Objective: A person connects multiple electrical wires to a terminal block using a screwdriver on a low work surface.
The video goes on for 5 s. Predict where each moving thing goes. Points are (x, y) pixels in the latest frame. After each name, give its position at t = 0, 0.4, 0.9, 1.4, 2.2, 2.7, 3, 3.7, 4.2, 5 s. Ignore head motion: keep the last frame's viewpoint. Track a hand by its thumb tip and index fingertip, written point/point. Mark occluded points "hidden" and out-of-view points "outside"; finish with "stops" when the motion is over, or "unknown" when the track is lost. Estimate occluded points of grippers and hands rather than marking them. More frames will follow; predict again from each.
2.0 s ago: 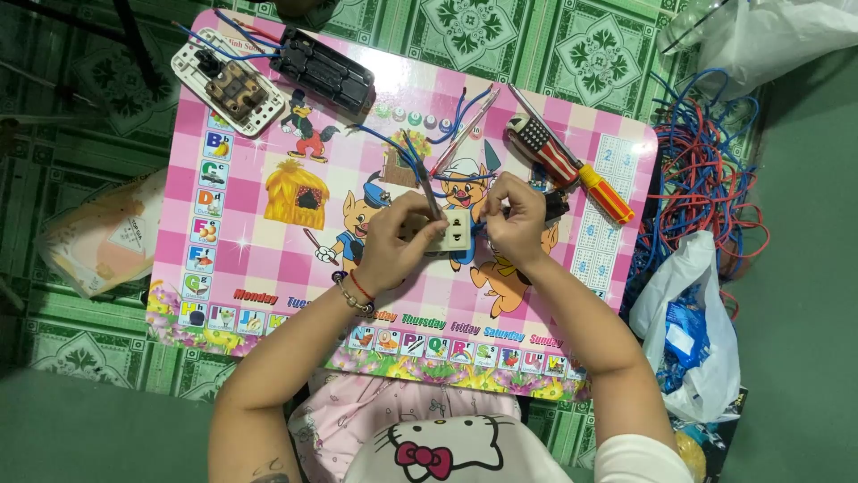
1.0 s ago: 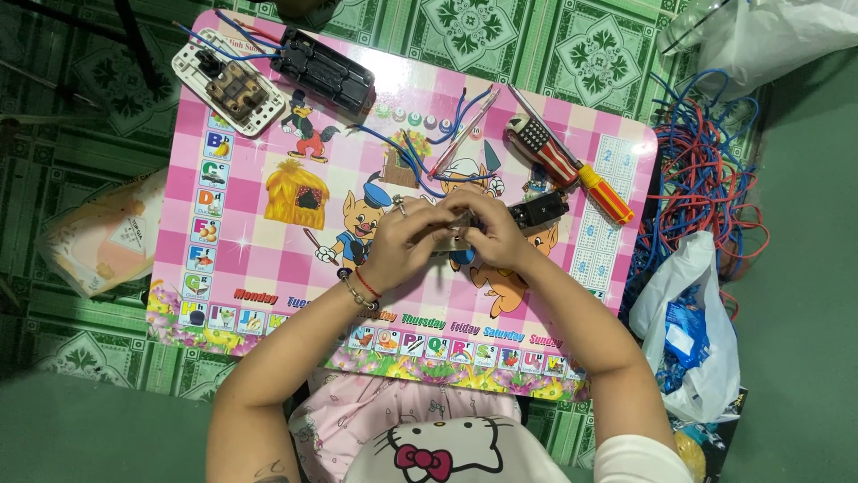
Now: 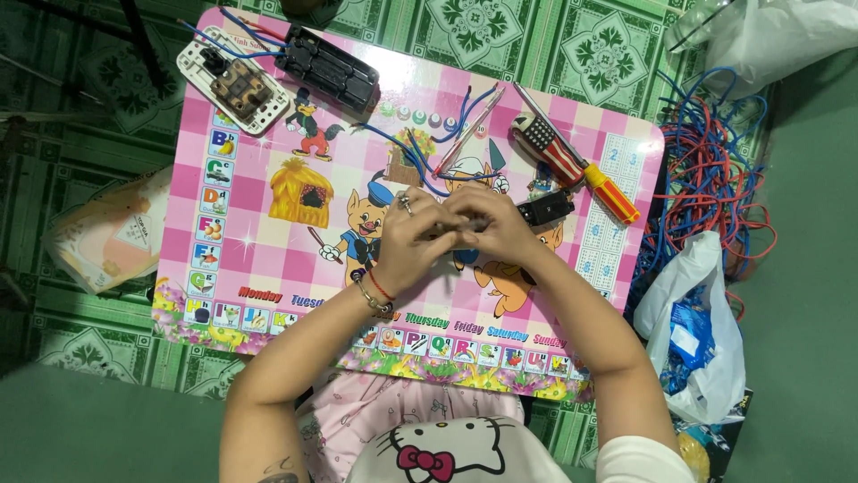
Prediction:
thin metal screwdriver shaft: (464, 223) (464, 201) (467, 226) (469, 221) (467, 228) (477, 216) (494, 218) (509, 228) (542, 235) (557, 230)
left hand: (468, 229)/(461, 223) (452, 219)/(456, 211) (458, 230)/(467, 224) (458, 229)/(459, 221) (463, 230)/(468, 225) (466, 229)/(462, 222) (466, 231)/(461, 224) (408, 211)/(435, 211) (440, 220)/(444, 208) (465, 239)/(447, 220)
right hand: (441, 236)/(446, 224) (449, 223)/(457, 229) (449, 231)/(459, 236) (451, 229)/(454, 227) (456, 228)/(453, 227) (460, 223)/(454, 222) (455, 225)/(455, 223) (462, 229)/(466, 227) (483, 218)/(487, 213) (504, 201)/(510, 199)

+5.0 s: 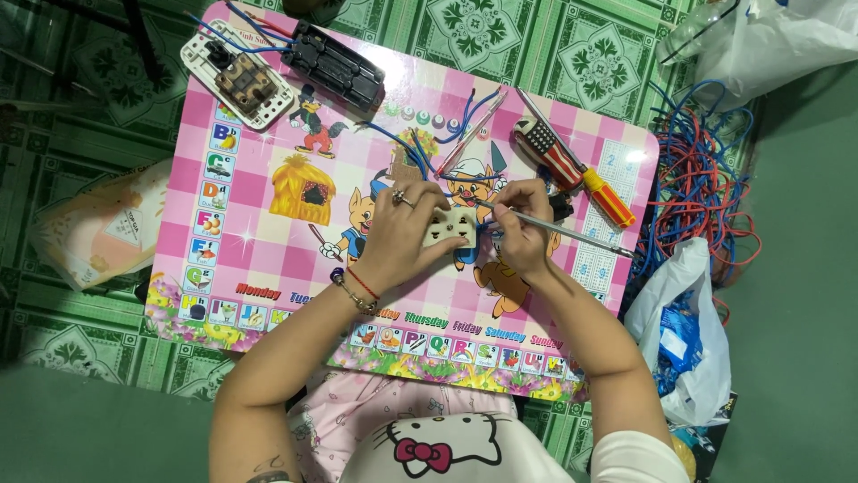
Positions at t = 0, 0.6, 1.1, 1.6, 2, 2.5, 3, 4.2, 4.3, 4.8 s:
thin metal screwdriver shaft: (552, 228) (552, 229) (551, 227) (514, 221) (494, 230) (481, 252) (461, 241) (492, 237) stops
left hand: (462, 237)/(444, 218) (453, 229)/(447, 226) (411, 169)/(405, 170) (422, 257)/(421, 216) (433, 267)/(431, 220) (432, 265)/(430, 219) (458, 247)/(467, 242) (400, 228)/(439, 194) stops
right hand: (500, 200)/(506, 198) (500, 200)/(503, 200) (496, 199)/(499, 199) (460, 219)/(460, 217) (447, 233)/(451, 240) (441, 249)/(447, 246) (442, 246)/(448, 243) (448, 242)/(452, 236) stops

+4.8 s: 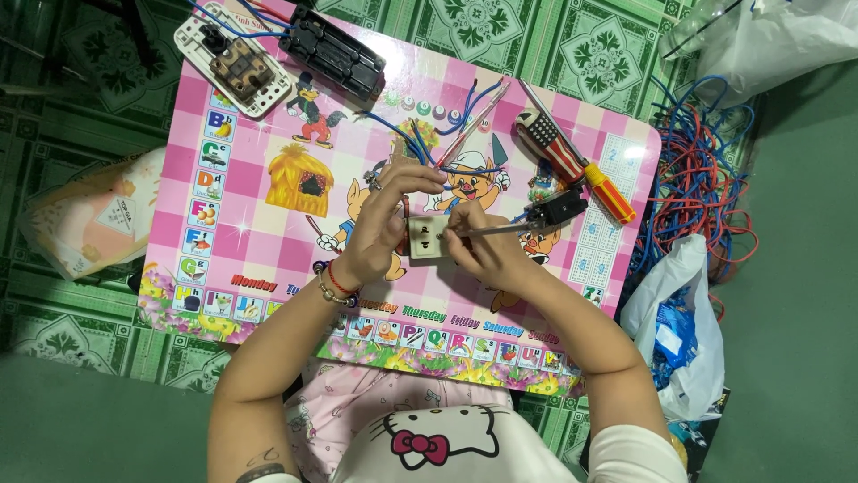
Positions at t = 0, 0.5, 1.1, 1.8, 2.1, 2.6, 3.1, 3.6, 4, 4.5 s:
thin metal screwdriver shaft: (493, 231) (494, 205) (455, 241) (501, 235) (497, 241) (503, 266) (510, 270) (525, 239) (520, 212) (517, 219)
left hand: (398, 219)/(444, 190) (403, 218)/(444, 189) (466, 241)/(460, 235) (405, 217)/(442, 197) (403, 207)/(439, 192) (401, 200)/(437, 189) (438, 204)/(441, 194) (438, 239)/(429, 237) (441, 275)/(436, 215) (425, 256)/(435, 209)
right hand: (448, 231)/(454, 226) (446, 231)/(455, 224) (451, 243)/(446, 232) (468, 236)/(460, 225) (474, 239)/(468, 230) (465, 248)/(465, 240) (474, 255)/(465, 249) (494, 208)/(503, 206) (491, 194)/(496, 190) (491, 224)/(478, 228)

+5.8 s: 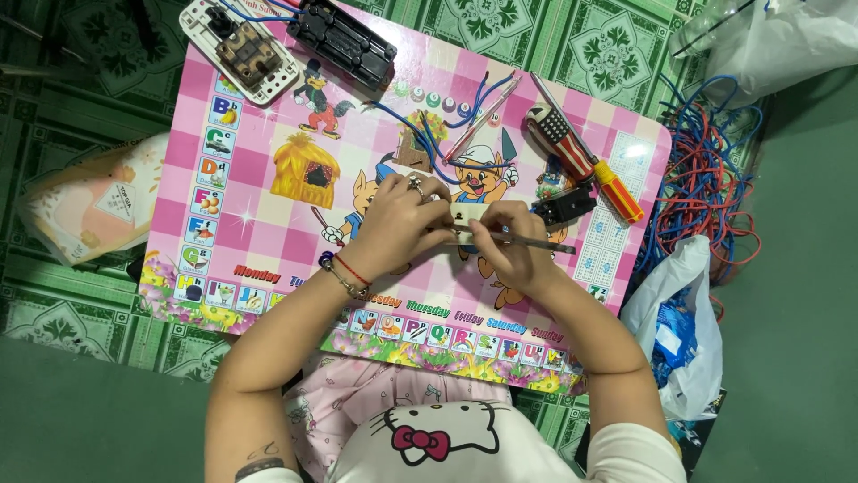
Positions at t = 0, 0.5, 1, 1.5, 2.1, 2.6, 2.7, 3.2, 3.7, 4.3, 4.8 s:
thin metal screwdriver shaft: (516, 239) (540, 232) (559, 199) (542, 198) (532, 197) stops
left hand: (456, 239)/(445, 221) (443, 232)/(439, 222) (463, 237)/(445, 210) (450, 226)/(435, 223) (455, 237)/(443, 219) (455, 224)/(441, 221) (456, 221)/(441, 220) (446, 226)/(442, 221) (448, 231)/(442, 222) (461, 220)/(443, 216) (450, 224)/(439, 223)
right hand: (475, 220)/(486, 218) (505, 208)/(509, 206) (540, 171)/(550, 171) (523, 172)/(532, 170) (515, 175)/(524, 173) (511, 176)/(520, 173) stops

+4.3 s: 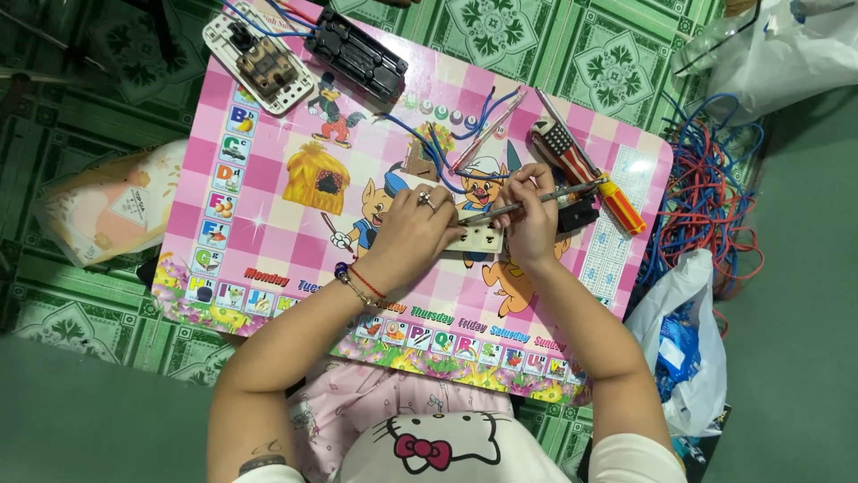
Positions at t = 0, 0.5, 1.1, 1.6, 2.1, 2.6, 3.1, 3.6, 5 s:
thin metal screwdriver shaft: (531, 201) (531, 202) (533, 203) (533, 203) (517, 216) (492, 221) (488, 222) (485, 225) (580, 206)
cream three-outlet socket cover: (463, 231) (464, 232) (464, 231) (465, 233) (434, 233) (429, 233) (430, 235) (439, 233) (369, 166)
left hand: (466, 227)/(448, 223) (455, 231)/(444, 229) (444, 195)/(431, 195) (454, 214)/(453, 169) (418, 259)/(433, 209) (441, 231)/(427, 173) (440, 250)/(432, 195) (426, 251)/(436, 207) (385, 192)/(370, 134)
right hand: (517, 181)/(524, 176) (517, 181)/(524, 177) (517, 181)/(523, 177) (521, 179)/(527, 174) (535, 195)/(513, 212) (447, 253)/(484, 242) (447, 274)/(481, 241) (449, 259)/(474, 242) (621, 178)/(544, 188)

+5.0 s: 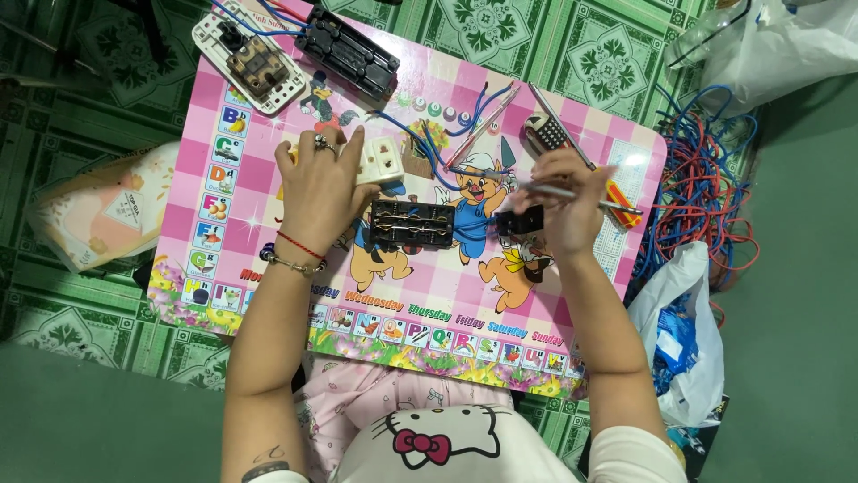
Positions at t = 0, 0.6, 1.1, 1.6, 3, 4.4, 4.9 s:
thin metal screwdriver shaft: (574, 197) (583, 162) (509, 210) (511, 211) (522, 214) (516, 200) (521, 209)
black socket base with copper strips: (412, 224) (384, 217) (367, 217) stops
small black circuit breaker: (519, 221) (519, 221) (474, 224) stops
left hand: (376, 189)/(359, 130) (432, 247)/(449, 202) (459, 246)/(463, 200) (479, 234)/(467, 207) (475, 234)/(467, 206) (453, 218)/(450, 217) (449, 220)/(450, 216)
right hand: (615, 167)/(537, 179) (572, 152)/(551, 160) (489, 212)/(485, 213) (483, 209)/(486, 206) (485, 209)/(492, 197) stops

